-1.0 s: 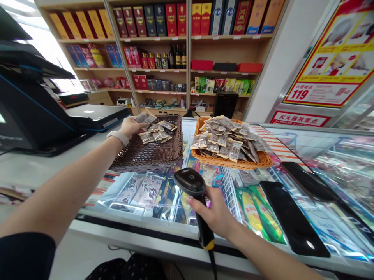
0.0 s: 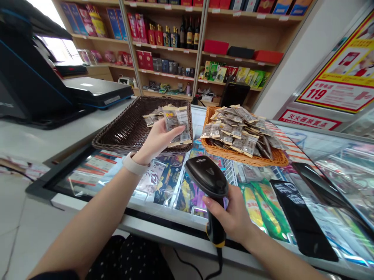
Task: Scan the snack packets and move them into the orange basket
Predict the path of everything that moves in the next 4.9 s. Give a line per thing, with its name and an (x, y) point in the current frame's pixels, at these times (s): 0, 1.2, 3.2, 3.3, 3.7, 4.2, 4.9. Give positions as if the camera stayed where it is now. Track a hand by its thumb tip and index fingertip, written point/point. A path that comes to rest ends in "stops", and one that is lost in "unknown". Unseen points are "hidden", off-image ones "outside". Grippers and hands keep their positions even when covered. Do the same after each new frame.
black and yellow barcode scanner: (212, 191) (210, 190) (204, 183) (203, 183) (204, 183) (209, 186) (212, 190)
clear snack packet with tan edges: hidden hidden (156, 117) (156, 117) (152, 116) (176, 110) (181, 131)
right hand: (202, 198)/(213, 208) (201, 195)/(211, 204) (197, 186)/(201, 193) (197, 186)/(201, 193) (197, 188)/(201, 193) (201, 193)/(207, 200) (204, 197)/(213, 205)

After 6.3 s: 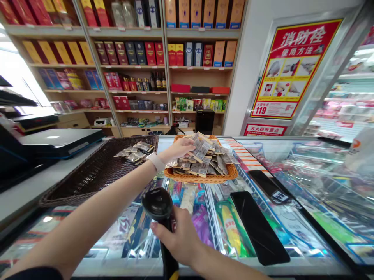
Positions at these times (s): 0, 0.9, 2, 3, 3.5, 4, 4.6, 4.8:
black and yellow barcode scanner: (161, 215) (162, 217) (161, 222) (156, 237) (157, 237) (197, 192) (191, 192) (190, 192)
clear snack packet with tan edges: (124, 153) (127, 155) (120, 157) (117, 197) (116, 197) (167, 142) (184, 145) (181, 146)
left hand: (197, 147)/(200, 147) (140, 156)/(136, 156) (113, 151)/(117, 159) (123, 205)/(111, 185) (122, 205)/(110, 184) (170, 145)/(168, 134) (188, 151)/(184, 145) (185, 154)/(181, 147)
right hand: (151, 228)/(157, 228) (152, 228)/(158, 231) (150, 237)/(157, 238) (145, 251)/(158, 255) (146, 249)/(159, 254) (196, 189)/(190, 189) (190, 185)/(187, 191) (189, 185)/(187, 189)

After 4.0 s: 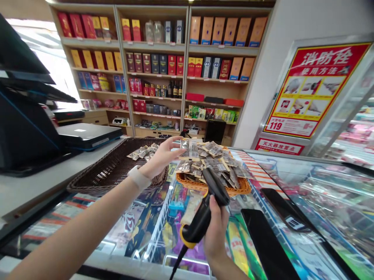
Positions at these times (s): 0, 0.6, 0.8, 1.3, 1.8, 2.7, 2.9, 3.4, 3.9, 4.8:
black and yellow barcode scanner: (209, 201) (204, 200) (202, 200) (200, 201) (200, 202) (195, 203) (196, 203) (178, 216) (178, 216) (172, 233)
clear snack packet with tan edges: (190, 148) (201, 152) (198, 153) hidden hidden hidden hidden hidden hidden hidden
clear snack packet with tan edges: hidden hidden hidden hidden hidden hidden hidden (152, 158) (150, 164) (145, 182)
left hand: (187, 150)/(185, 139) (201, 158)/(197, 151) (197, 161)/(194, 153) (197, 162)/(193, 163) (189, 151)/(187, 152) (186, 150)/(188, 152) (178, 147)/(180, 147) (159, 160)/(157, 160) unknown
right hand: (209, 198)/(201, 197) (203, 193)/(198, 198) (202, 193)/(198, 196) (200, 193)/(196, 193) (199, 193)/(193, 202) (195, 195)/(189, 207) (194, 196)/(189, 205) (172, 217)/(167, 228) (172, 218)/(169, 227) (162, 242)/(165, 246)

